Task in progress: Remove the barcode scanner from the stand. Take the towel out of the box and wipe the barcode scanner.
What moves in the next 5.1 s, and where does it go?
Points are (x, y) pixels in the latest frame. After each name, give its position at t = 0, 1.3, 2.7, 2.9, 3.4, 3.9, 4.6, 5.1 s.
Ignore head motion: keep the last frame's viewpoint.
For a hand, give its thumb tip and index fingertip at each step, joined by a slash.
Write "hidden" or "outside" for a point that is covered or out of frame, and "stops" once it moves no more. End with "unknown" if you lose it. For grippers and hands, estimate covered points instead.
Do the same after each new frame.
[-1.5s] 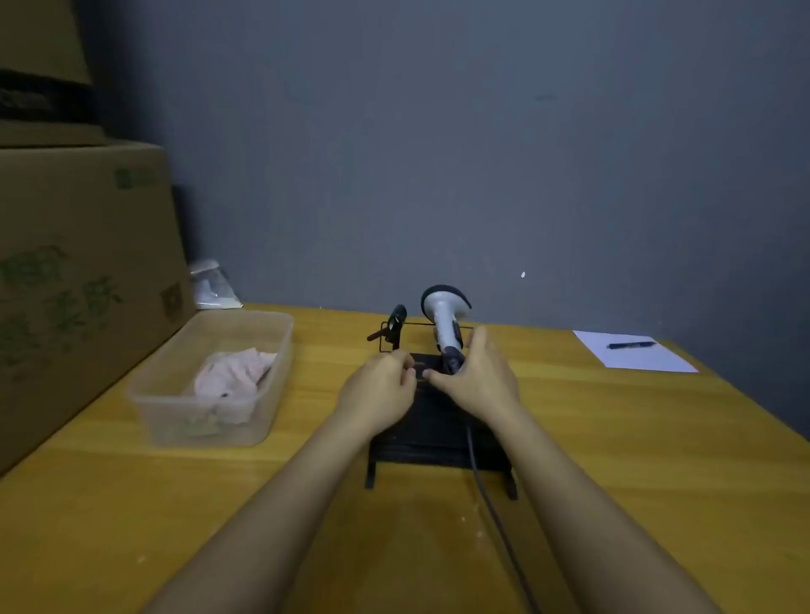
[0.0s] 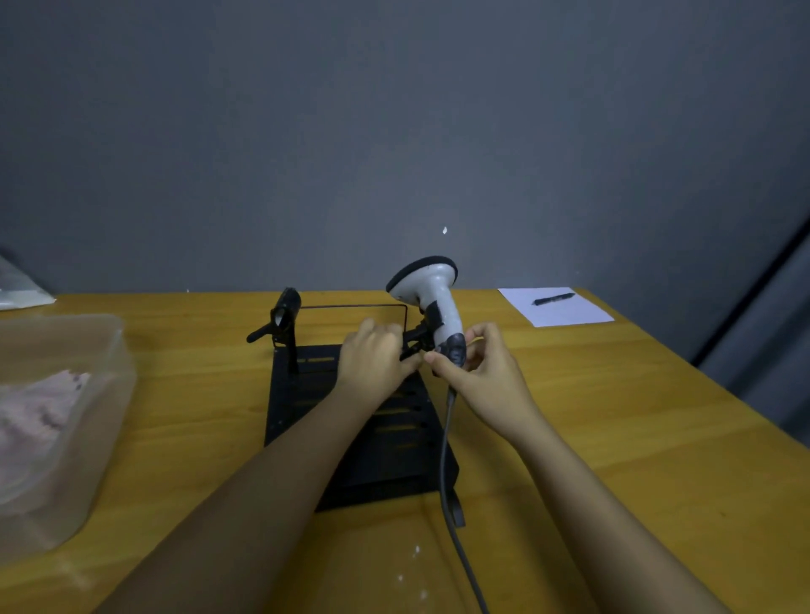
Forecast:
gray and black barcode scanner: (437, 301) (437, 306) (446, 300) (371, 338) (200, 448) (112, 435) outside outside
pink towel: (32, 424) (32, 424) (32, 424) (32, 424) (32, 424) (32, 424) (32, 424) (49, 421)
left hand: (422, 345)/(395, 342) (420, 344)/(396, 347) (383, 329)/(380, 291) (308, 391)/(319, 322) (165, 554)/(190, 438) (93, 530)/(117, 441) (12, 435)/outside (3, 435)/outside
right hand: (426, 353)/(460, 344) (435, 356)/(459, 386) (453, 395)/(476, 459) (390, 455)/(427, 534) (237, 601)/outside (179, 553)/(246, 592) (34, 365)/(110, 387) (44, 359)/(105, 376)

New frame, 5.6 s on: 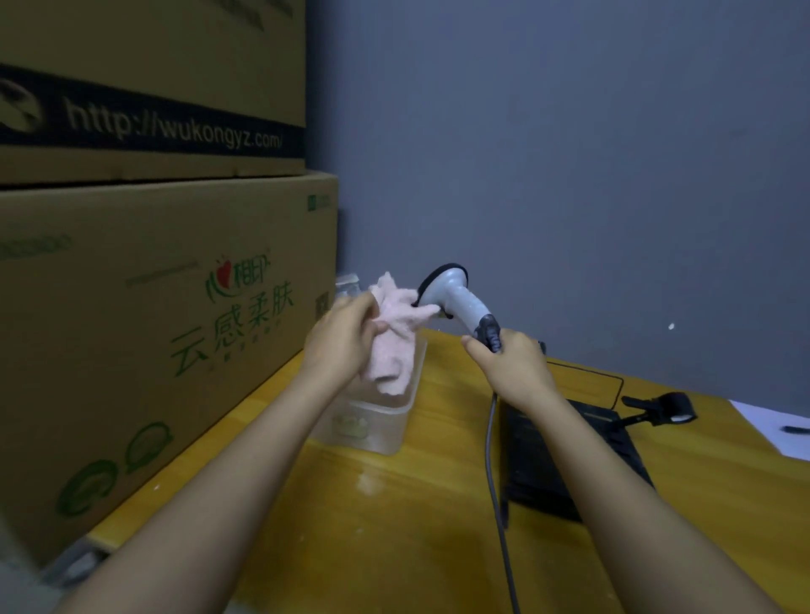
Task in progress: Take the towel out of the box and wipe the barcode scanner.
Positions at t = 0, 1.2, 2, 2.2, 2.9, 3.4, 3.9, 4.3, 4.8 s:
gray and black barcode scanner: (458, 297) (550, 466) (573, 495) (535, 462) (564, 538) (521, 498) (548, 548) (520, 514) (507, 516)
pink towel: (395, 332) (443, 574) (519, 557) (541, 596) (534, 610) (575, 524) (497, 595) (575, 586) (568, 549)
left hand: (383, 318)/(374, 316) (449, 525)/(454, 506) (550, 375)/(539, 389) (581, 493)/(597, 460) (579, 584)/(575, 542) (550, 492)/(560, 472) (521, 574)/(521, 536) (551, 510)/(569, 504) (542, 542)/(551, 479)
right hand: (465, 333)/(498, 360) (564, 515)/(621, 569) (559, 527)/(624, 573) (577, 535)/(628, 576) (603, 594)/(621, 553) (590, 556)/(620, 613) (594, 599)/(621, 572) (566, 576)/(625, 609) (580, 551)/outside

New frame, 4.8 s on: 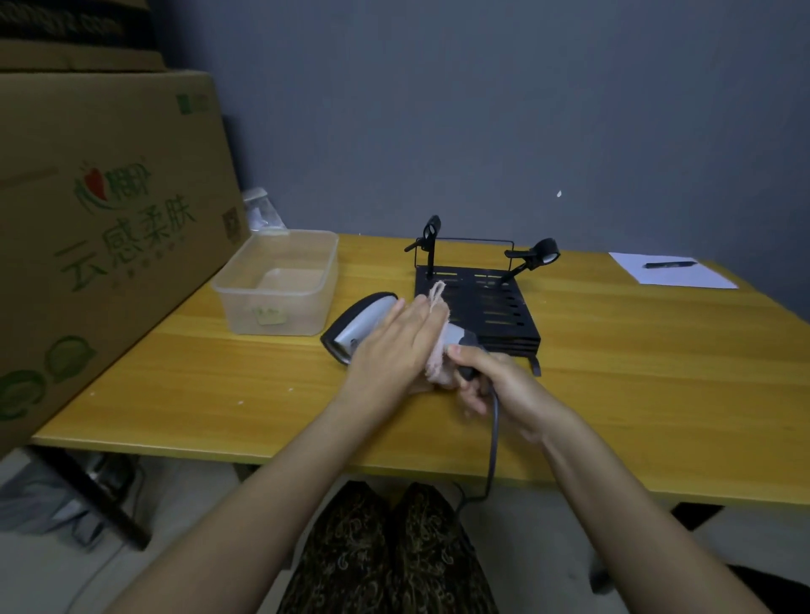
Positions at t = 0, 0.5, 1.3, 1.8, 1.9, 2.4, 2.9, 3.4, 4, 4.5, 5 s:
gray and black barcode scanner: (390, 334) (430, 303) (330, 334) (397, 316) (405, 311) (413, 300) (426, 291) (431, 278) (436, 277) (447, 269) (448, 267)
pink towel: (438, 348) (395, 397) (382, 397) (452, 354) (456, 365) (488, 382) (493, 387) (470, 336) (473, 345) (482, 368) (463, 380)
left hand: (430, 357)/(432, 309) (416, 293)/(419, 321) (328, 323)/(345, 330) (405, 311)/(419, 319) (419, 307)/(428, 318) (416, 295)/(430, 310) (433, 289)/(446, 302) (463, 285)/(463, 303) (475, 282)/(466, 298) (470, 291)/(471, 294) (478, 290)/(473, 298)
right hand: (447, 347)/(464, 388) (446, 355)/(477, 373) (363, 411)/(362, 386) (445, 353)/(443, 350) (437, 358)/(436, 326) (476, 331)/(467, 329) (472, 326)/(454, 337) (457, 339)/(466, 302) (451, 344)/(489, 294) (504, 319)/(483, 321) (467, 341)/(490, 298)

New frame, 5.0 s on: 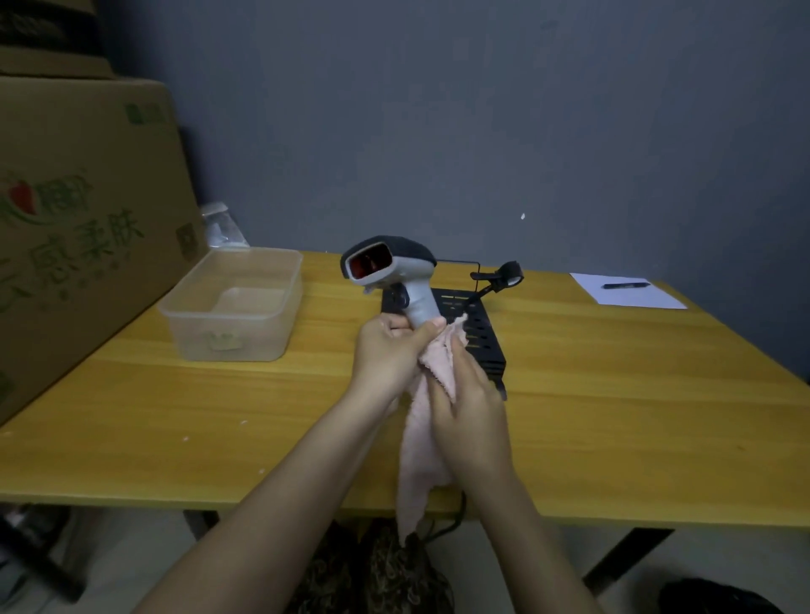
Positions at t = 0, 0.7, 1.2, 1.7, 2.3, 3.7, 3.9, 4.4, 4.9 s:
gray and black barcode scanner: (411, 294) (411, 279) (408, 279) (422, 282) (390, 288) (406, 316) (409, 315) (410, 308) (414, 306)
pink towel: (428, 411) (421, 430) (432, 432) (411, 391) (417, 393) (494, 258) (466, 250) (501, 249) (469, 301)
left hand: (443, 317)/(437, 326) (437, 298)/(422, 308) (425, 314)/(422, 310) (445, 315)/(418, 307) (412, 319)/(402, 312) (440, 333)/(426, 332) (445, 332)/(433, 334) (435, 333)/(425, 323) (432, 332)/(420, 332)
right hand: (432, 370)/(454, 325) (416, 370)/(452, 324) (425, 371)/(430, 383) (414, 359)/(431, 328) (425, 363)/(415, 359) (504, 276)/(510, 239) (479, 271)/(478, 243) (515, 262)/(502, 240) (448, 269)/(451, 259)

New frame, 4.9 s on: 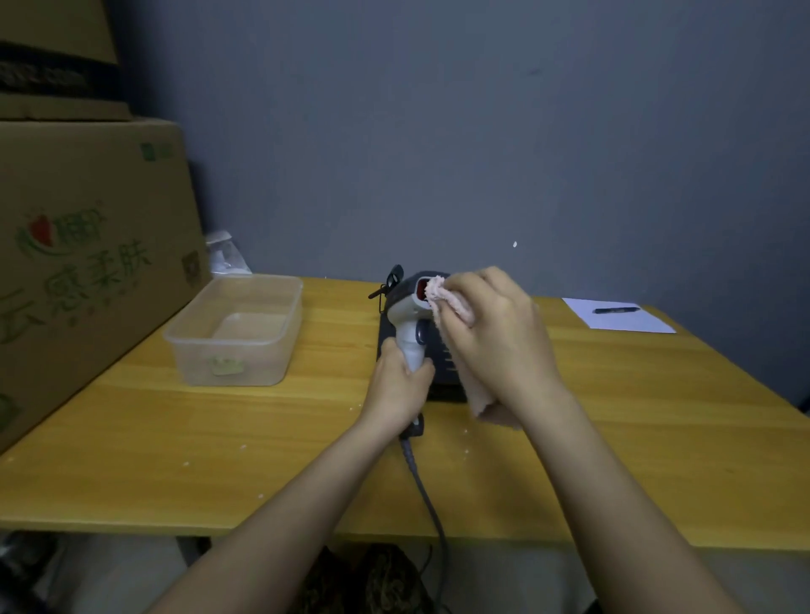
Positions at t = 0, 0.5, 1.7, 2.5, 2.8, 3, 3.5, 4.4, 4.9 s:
pink towel: (462, 329) (455, 303) (476, 358) (479, 303) (444, 314) (469, 305) (489, 345) (497, 349) (491, 380)
left hand: (427, 358)/(416, 357) (411, 358)/(397, 353) (414, 352)/(402, 349) (411, 340)/(397, 337) (411, 348)/(397, 343) (409, 351)/(395, 348) (411, 352)/(398, 347) (412, 350)/(399, 346) (405, 346)/(392, 342)
right hand: (442, 299)/(444, 290) (462, 302)/(464, 304) (448, 305)/(437, 295) (474, 288)/(470, 279) (451, 298)/(451, 290) (463, 288)/(463, 283) (495, 297)/(486, 302) (488, 320)/(486, 309) (470, 312)/(457, 308)

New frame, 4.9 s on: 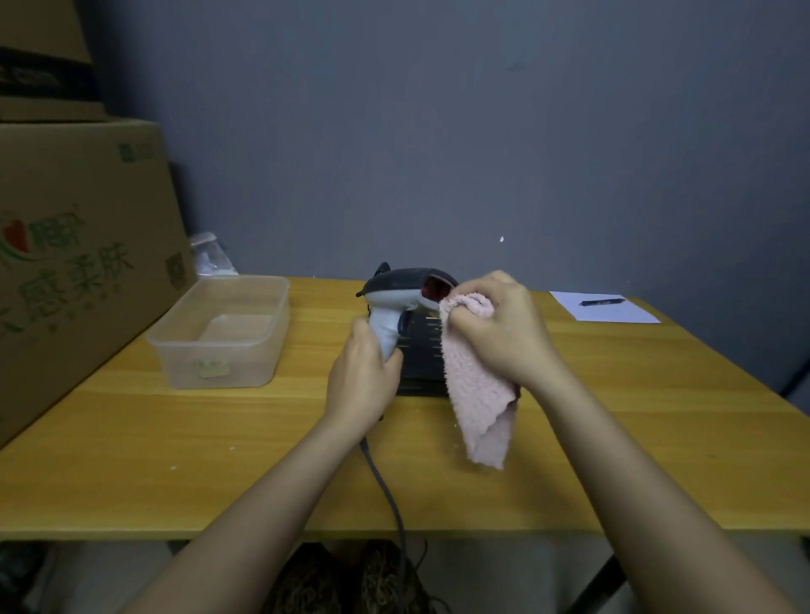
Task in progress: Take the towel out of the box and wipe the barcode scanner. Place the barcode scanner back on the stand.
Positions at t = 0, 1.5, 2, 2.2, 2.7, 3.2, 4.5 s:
gray and black barcode scanner: (387, 320) (489, 259) (529, 247) (522, 251) (510, 266) (503, 270) (483, 280)
pink towel: (476, 373) (543, 412) (537, 352) (537, 353) (527, 356) (521, 358) (516, 294)
left hand: (391, 342)/(378, 339) (513, 276)/(488, 270) (474, 289)/(467, 268) (476, 304)/(467, 282) (472, 308)/(466, 303) (474, 312)/(470, 308) (459, 286)/(457, 253)
right hand: (454, 307)/(441, 303) (487, 309)/(514, 311) (527, 281)/(521, 308) (525, 282)/(518, 309) (516, 289)/(512, 316) (511, 290)/(506, 314) (512, 245)/(515, 237)

